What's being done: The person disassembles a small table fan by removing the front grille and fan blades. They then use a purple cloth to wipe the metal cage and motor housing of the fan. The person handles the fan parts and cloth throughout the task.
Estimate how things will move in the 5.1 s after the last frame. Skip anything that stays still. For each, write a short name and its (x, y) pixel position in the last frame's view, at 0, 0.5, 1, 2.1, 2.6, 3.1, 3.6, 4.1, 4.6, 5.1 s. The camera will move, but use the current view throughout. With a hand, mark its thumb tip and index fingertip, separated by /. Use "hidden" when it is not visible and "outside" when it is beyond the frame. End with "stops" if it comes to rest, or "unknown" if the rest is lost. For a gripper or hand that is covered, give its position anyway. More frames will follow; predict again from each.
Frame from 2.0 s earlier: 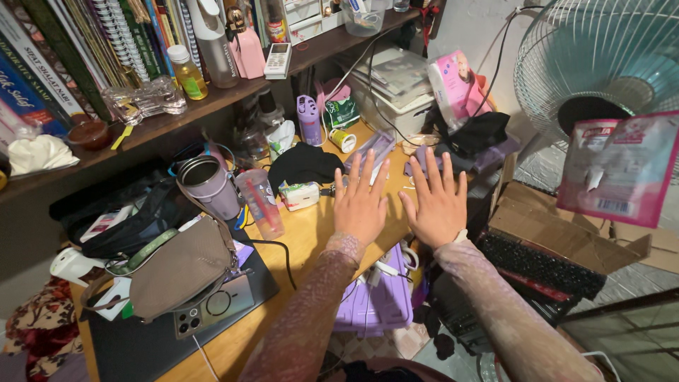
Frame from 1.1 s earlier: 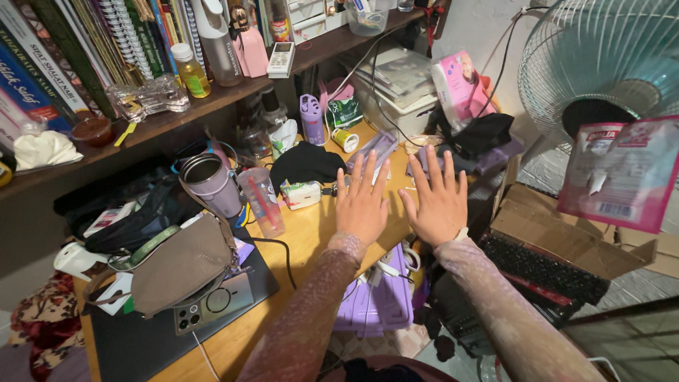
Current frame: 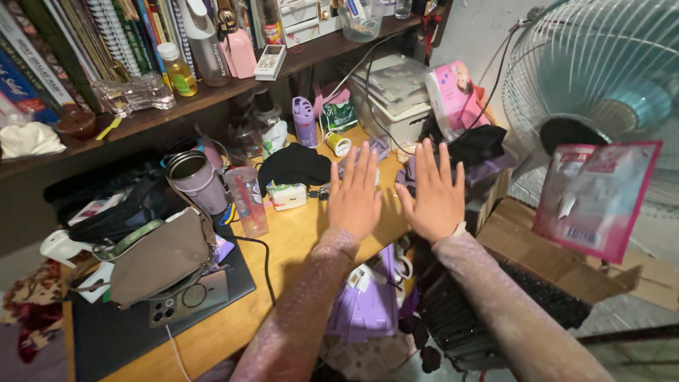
pink plastic pouch: (594, 199) (594, 199) (594, 199) (594, 199) (594, 199) (594, 199) (594, 199) (594, 199) outside outside
left hand: (380, 194)/(372, 150) (382, 116)/(381, 90) (393, 60)/(389, 42) (382, 42)/(377, 43) (376, 74)/(374, 58) (375, 112)/(369, 74) (448, 153)/(457, 107) (678, 141)/outside outside outside
right hand: (398, 189)/(421, 145) (398, 121)/(416, 91) (399, 70)/(408, 49) (394, 65)/(400, 46) (392, 67)/(399, 46) (389, 108)/(405, 78) (462, 148)/(486, 108) outside outside outside

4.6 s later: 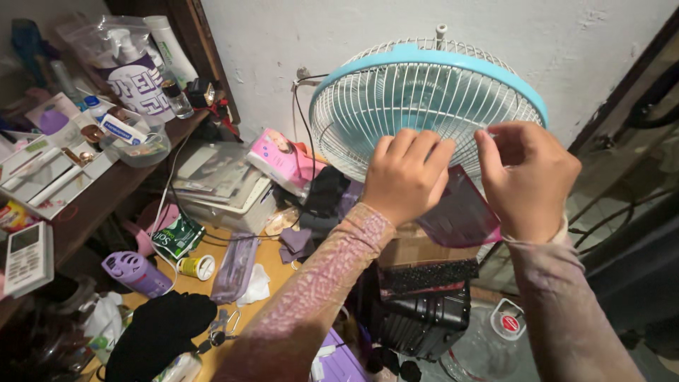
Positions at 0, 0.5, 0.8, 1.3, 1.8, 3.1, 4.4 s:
pink plastic pouch: (458, 210) (460, 204) (465, 196) (362, 267) (233, 300) (184, 271) (184, 271)
front fan grille with blue rim: (426, 133) (426, 133) (426, 133) (426, 133) (426, 133) (426, 133) (408, 130)
fan body with white rear cage: (430, 101) (430, 101) (430, 101) (430, 101) (430, 101) (430, 101) (417, 95)
left hand: (444, 166)/(448, 145) (449, 150)/(453, 129) (456, 147)/(455, 128) (359, 237)/(350, 205) (217, 307)/(212, 295) (299, 178)/(293, 150) (437, 118)/(387, 44)
right hand: (481, 131)/(494, 131) (493, 125)/(491, 131) (497, 123)/(495, 121) (369, 207)/(366, 208) (190, 278)/(195, 277) (374, 159)/(367, 144) (468, 87)/(481, 70)

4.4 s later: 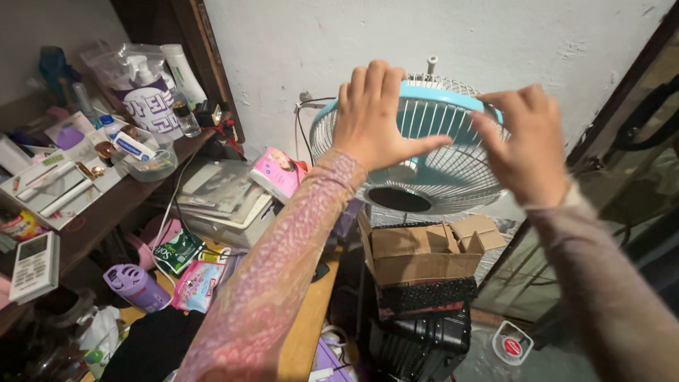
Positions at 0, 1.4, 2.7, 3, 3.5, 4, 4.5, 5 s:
front fan grille with blue rim: (416, 154) (420, 157) (388, 157) (358, 126) (352, 123) (338, 130) (334, 129) (328, 131)
fan body with white rear cage: (424, 122) (422, 128) (424, 122) (405, 122) (396, 120) stops
left hand: (444, 143)/(398, 78) (453, 132)/(399, 83) (384, 125)/(370, 72) (371, 156)/(355, 124) (396, 193)/(339, 133) (380, 179)/(336, 113) (379, 177)/(338, 113) (371, 178)/(333, 108)
right hand: (472, 116)/(483, 102) (422, 81)/(428, 89) (450, 222)/(457, 160) (391, 215)/(405, 174) (403, 211)/(401, 193) (391, 202)/(385, 162) (394, 218)/(386, 167) (393, 218)/(382, 167)

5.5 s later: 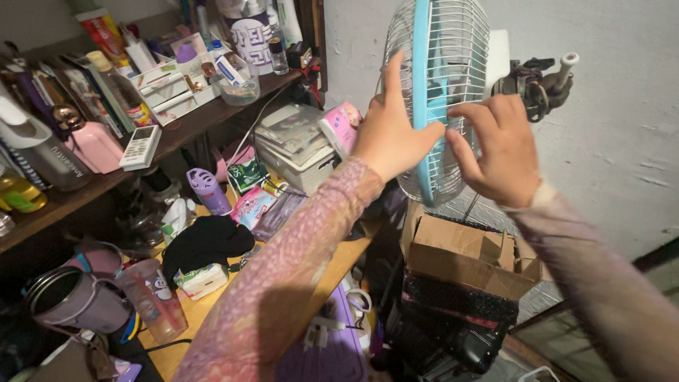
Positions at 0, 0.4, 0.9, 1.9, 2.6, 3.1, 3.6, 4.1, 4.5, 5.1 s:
front fan grille with blue rim: (416, 101) (407, 99) (405, 100) (426, 114) (415, 122) (415, 124) (428, 106) (453, 112) (451, 117) (432, 126)
fan body with white rear cage: (472, 83) (467, 82) (466, 82) (477, 101) (466, 107) (463, 111) (478, 97) (504, 102) (497, 106) (491, 106)
left hand: (435, 128)/(393, 49) (428, 120)/(380, 44) (419, 130)/(395, 42) (448, 194)/(380, 138) (439, 189)/(390, 128) (423, 191)/(401, 124) (441, 167)/(412, 121) (444, 93)/(445, 42) (440, 98)/(422, 61) (412, 115)/(392, 85)
right hand: (447, 138)/(454, 111) (427, 130)/(431, 112) (424, 129)/(429, 115) (455, 188)/(458, 170) (435, 191)/(431, 162) (434, 193)/(437, 166) (449, 206)/(456, 174) (496, 73)/(487, 43) (483, 73)/(478, 47) (510, 67)/(499, 56)

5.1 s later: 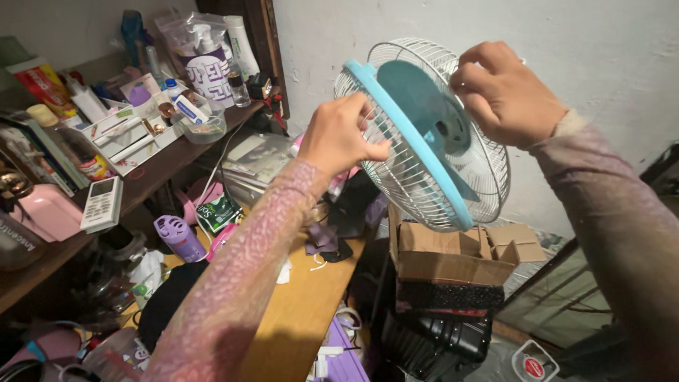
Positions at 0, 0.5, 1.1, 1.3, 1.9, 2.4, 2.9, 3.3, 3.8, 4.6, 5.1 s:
front fan grille with blue rim: (403, 149) (394, 162) (355, 199) (324, 211) (248, 260) (250, 289) (257, 288) stops
fan body with white rear cage: (456, 127) (448, 130) (470, 128) stops
teal fan blades: (430, 122) (430, 122) (430, 122) (430, 122) (430, 122) (430, 122) (430, 122) (430, 122) (430, 122) (430, 122) (460, 118)
left hand: (391, 146)/(367, 119) (373, 171)/(351, 147) (352, 199)/(330, 173) (304, 222)/(277, 200) (135, 324)/(143, 332) (227, 376)/(212, 355) outside/(212, 359) (234, 346)/(229, 329) (347, 228)/(342, 200) (446, 165)/(435, 146) (448, 169)/(428, 148)
right hand: (472, 95)/(459, 85) (457, 128)/(466, 88) (396, 220)/(398, 171) (339, 257)/(336, 229) (249, 344)/(246, 336) (279, 359)/(272, 352) (270, 364)/(253, 335) (294, 315)/(277, 289) (364, 224)/(362, 202) (503, 161)/(495, 141) (501, 161)/(500, 143)

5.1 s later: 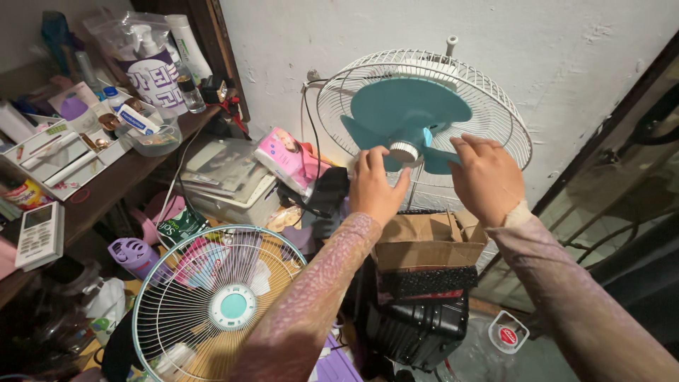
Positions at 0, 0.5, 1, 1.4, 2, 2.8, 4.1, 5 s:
fan body with white rear cage: (426, 125) (418, 118) (413, 109) (418, 106) (417, 107) (440, 103) (443, 101) (446, 101)
teal fan blades: (412, 122) (409, 123) (399, 116) (398, 111) (395, 110) (445, 112) (474, 108) (485, 105)
white fan blade cap: (403, 152) (390, 148) (378, 141) (377, 139) (381, 141) (437, 145) (485, 127) (486, 129)
left hand: (407, 170)/(386, 152) (403, 156)/(378, 138) (367, 134)/(379, 132) (363, 125)/(372, 130) (366, 128)/(370, 137) (409, 154)/(404, 135) (452, 149)/(441, 151) (457, 146)/(446, 140)
right hand: (455, 160)/(453, 142) (429, 165)/(429, 161) (421, 166)/(416, 170) (418, 161)/(416, 166) (416, 159)/(415, 164) (496, 132)/(474, 129) (471, 134)/(490, 123) (498, 119)/(476, 136)

